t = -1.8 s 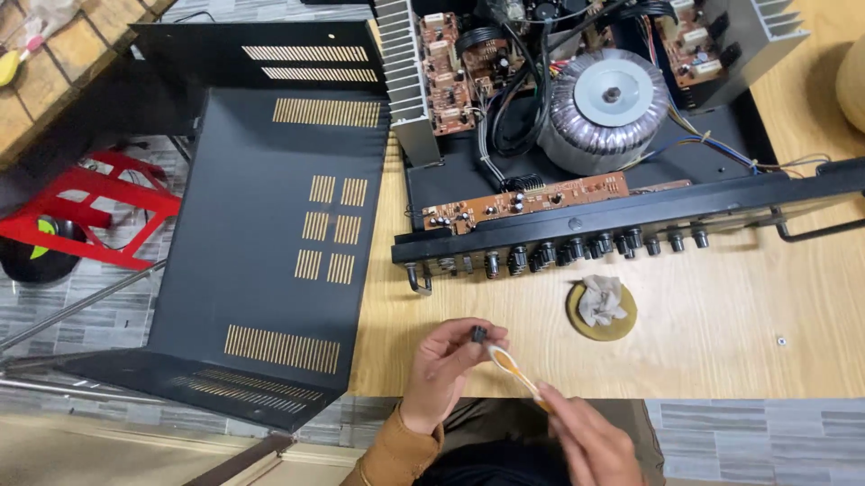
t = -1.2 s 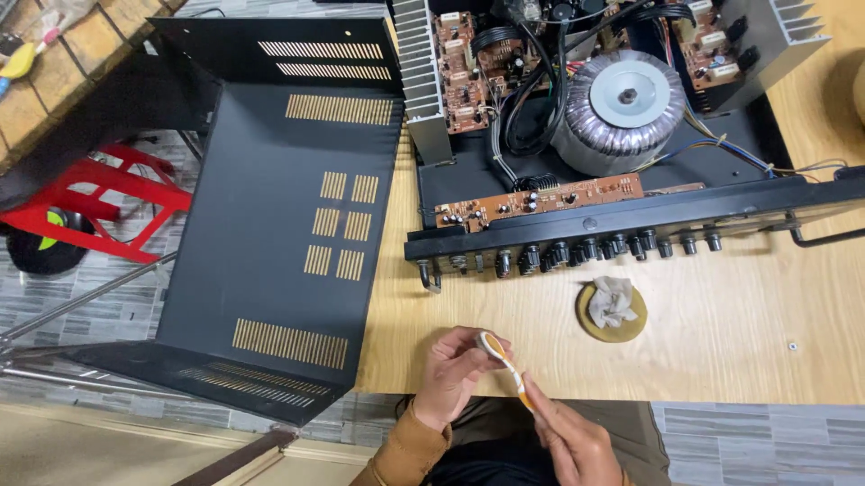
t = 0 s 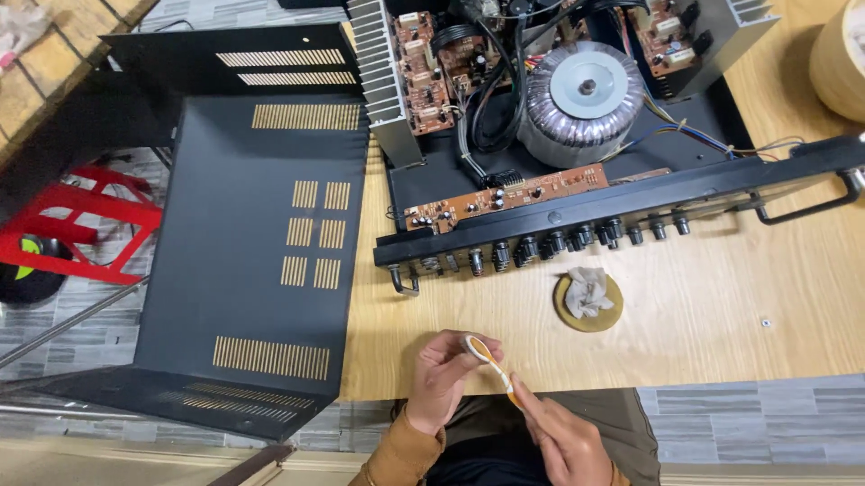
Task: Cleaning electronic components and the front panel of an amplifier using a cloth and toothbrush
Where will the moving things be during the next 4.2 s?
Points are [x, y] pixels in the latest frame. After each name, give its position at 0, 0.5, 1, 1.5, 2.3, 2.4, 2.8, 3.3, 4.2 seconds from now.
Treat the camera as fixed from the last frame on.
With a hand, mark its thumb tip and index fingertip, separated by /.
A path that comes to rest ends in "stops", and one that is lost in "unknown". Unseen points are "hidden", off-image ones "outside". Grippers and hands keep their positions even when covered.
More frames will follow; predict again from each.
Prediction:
small black knob: [465, 343] [459, 337] [458, 344] [451, 339] [440, 330] [455, 344] [506, 391] [480, 380] [489, 353]
white and orange toothbrush: [515, 397] [518, 396] [503, 398] [506, 389] [539, 413] [550, 400] [532, 349] [536, 407] [534, 388]
left hand: [481, 354]/[487, 346] [456, 347]/[471, 333] [478, 356]/[481, 344] [459, 354]/[472, 335] [437, 343]/[452, 324] [452, 354]/[473, 331] [508, 405]/[519, 381] [489, 396]/[489, 366] [504, 367]/[513, 354]
right hand: [540, 419]/[520, 381] [531, 416]/[519, 377] [522, 423]/[506, 382] [519, 411]/[507, 372] [550, 429]/[544, 395] [548, 416]/[536, 375] [515, 389]/[495, 383] [546, 414]/[515, 422] [543, 400]/[541, 411]

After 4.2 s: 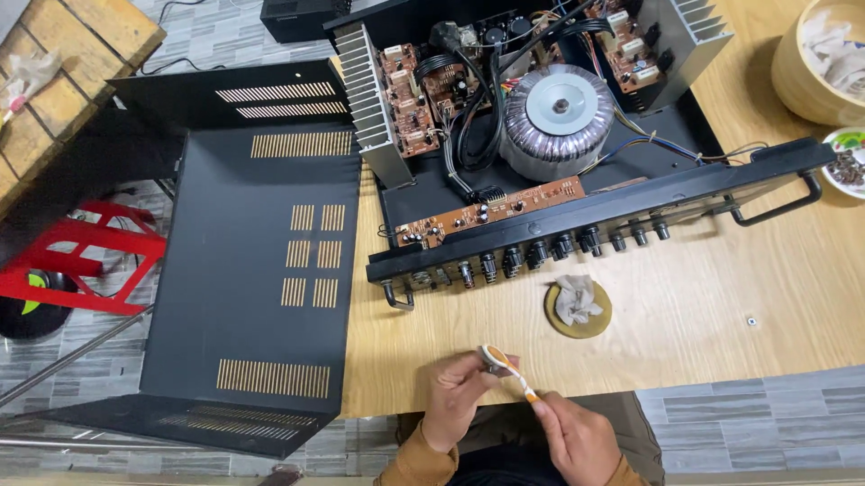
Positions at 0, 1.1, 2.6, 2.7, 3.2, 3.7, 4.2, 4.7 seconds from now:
small black knob: [485, 363] [488, 357] [478, 355] [476, 356] [468, 351] stops
white and orange toothbrush: [532, 397] [535, 400] [528, 396] [525, 411] [541, 414] [512, 395] [532, 406] [535, 401]
left hand: [499, 376]/[509, 363] [496, 367]/[507, 353] [485, 364]/[497, 349] [481, 363]/[491, 351] [468, 361]/[482, 345] [473, 356]/[481, 339] [461, 358]/[470, 339] [465, 360]/[474, 340]
right hand: [542, 408]/[542, 420] [544, 412]/[538, 411] [537, 407]/[535, 412] [531, 422]/[533, 429] [548, 424]/[550, 442] [516, 407]/[517, 407] [542, 423]/[545, 431] [543, 411]/[533, 420]

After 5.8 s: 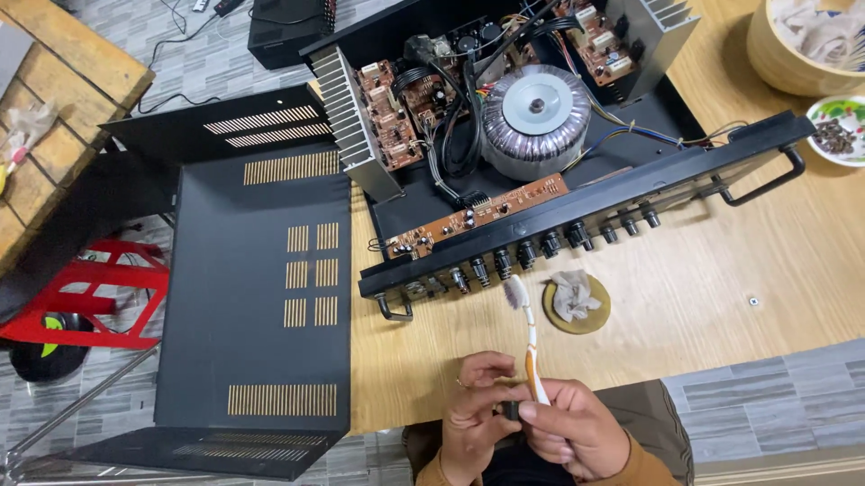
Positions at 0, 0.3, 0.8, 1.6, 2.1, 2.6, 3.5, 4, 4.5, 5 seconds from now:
small black knob: [508, 409] [513, 405] [470, 350] [478, 354] [467, 349] [475, 352] [478, 354] [473, 351] [466, 349] [459, 347]
white and orange toothbrush: [531, 358] [533, 355] [545, 401] [529, 392] [528, 404] [522, 386] [535, 402] [545, 394] [514, 392] [531, 406]
left hand: [516, 420]/[519, 396] [522, 414]/[519, 388] [470, 358]/[483, 339] [479, 363]/[492, 346] [468, 358]/[479, 342] [479, 361]/[487, 345] [484, 364]/[494, 349] [475, 361]/[484, 344] [467, 358]/[480, 354] [452, 358]/[464, 338]
right hand: [524, 410]/[500, 400] [517, 407]/[501, 393] [556, 418]/[545, 398] [535, 406]/[534, 405] [534, 417]/[526, 404] [530, 400]/[531, 400] [542, 416]/[542, 419] [555, 411]/[549, 411] [519, 406]/[522, 407] [538, 422]/[538, 415]

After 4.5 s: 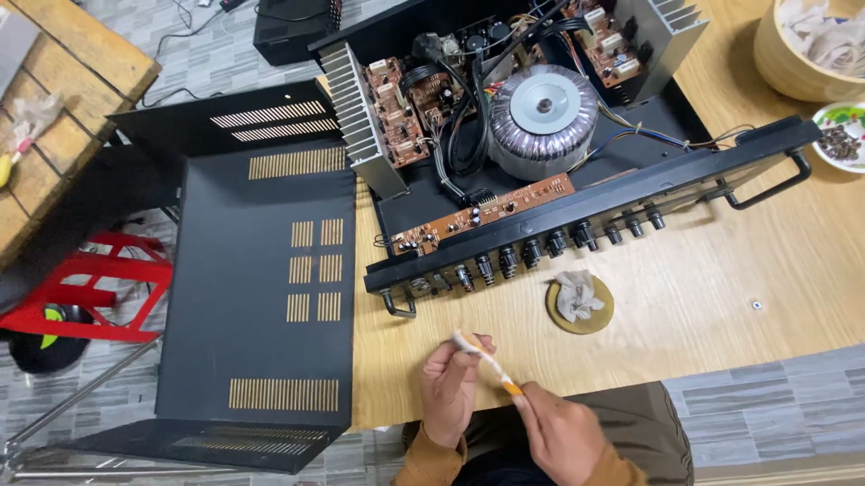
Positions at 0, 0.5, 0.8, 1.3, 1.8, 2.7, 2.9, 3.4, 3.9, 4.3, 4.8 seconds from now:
small black knob: [467, 345] [460, 343] [465, 347] [464, 343] [457, 341] [491, 386] [494, 388] [450, 356] [454, 356] [453, 350] [453, 347]
white and orange toothbrush: [514, 389] [530, 404] [521, 395] [523, 392] [516, 391] [519, 342] [525, 346] [514, 408] [508, 405] stops
left hand: [468, 354]/[481, 351] [453, 353]/[465, 335] [462, 357]/[479, 339] [461, 354]/[472, 333] [452, 353]/[470, 336] [493, 394]/[502, 378] [502, 402]/[505, 374] [452, 364]/[468, 349] [472, 367]/[481, 353] [449, 360]/[467, 343] [453, 357]/[469, 339]
right hand: [519, 403]/[522, 404] [537, 419]/[537, 413] [527, 408]/[527, 401] [528, 408]/[536, 410] [522, 408]/[522, 402] [504, 384]/[496, 391] [500, 389]/[502, 393] [523, 417]/[507, 412] [516, 417]/[503, 412] [522, 415]/[508, 413] [519, 414]/[504, 404]

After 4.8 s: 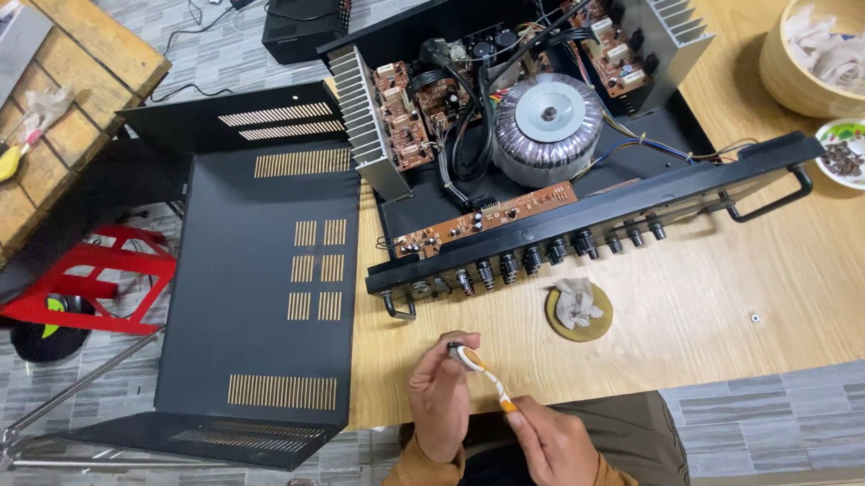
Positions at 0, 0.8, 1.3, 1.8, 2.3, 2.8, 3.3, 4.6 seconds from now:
small black knob: [453, 350] [458, 359] [463, 361] [456, 360] [454, 366] [459, 359] [462, 357] [486, 372]
white and orange toothbrush: [508, 405] [508, 407] [509, 400] [508, 414] [688, 291] [722, 276] [766, 251] [752, 228]
crumpled white cloth: [577, 304] [577, 304] [577, 304] [577, 304] [577, 304] [577, 304] [577, 304] [512, 365]
left hand: [453, 360]/[469, 342] [460, 368]/[475, 350] [467, 367]/[475, 348] [457, 371]/[474, 351] [460, 378]/[464, 357] [461, 369]/[463, 343] [463, 366]/[469, 348] [491, 383]/[491, 355]
right hand: [517, 419]/[502, 409] [519, 417]/[508, 417] [519, 411]/[508, 409] [519, 427]/[513, 424] [710, 319]/[709, 298] [772, 306]/[743, 268] [804, 289]/[780, 243] [519, 373]/[512, 364]

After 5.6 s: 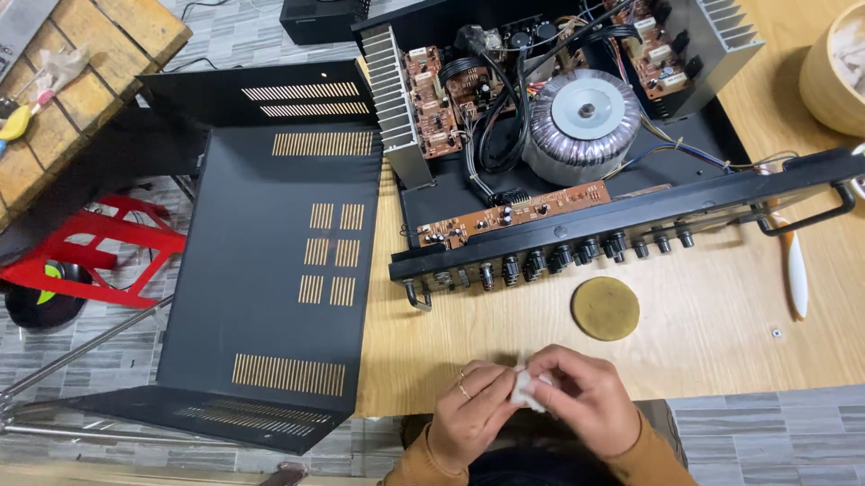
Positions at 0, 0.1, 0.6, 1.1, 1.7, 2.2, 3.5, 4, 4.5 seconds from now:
crumpled white cloth: [530, 389] [538, 384] [541, 402] [536, 409] [549, 433] [593, 303] [477, 273] [481, 267] [510, 325]
left hand: [528, 393]/[517, 369] [532, 399]/[518, 372] [530, 398]/[526, 382] [527, 402]/[521, 387] [536, 432]/[539, 418] [434, 358]/[424, 346] [448, 365]/[437, 349] stops
right hand: [525, 386]/[531, 381] [532, 379]/[528, 376] [522, 405]/[539, 404] [529, 412]/[516, 412] [539, 452]/[542, 428] [603, 326]/[596, 292] [463, 307]/[469, 276] [488, 271]/[491, 281] [535, 344]/[504, 333]

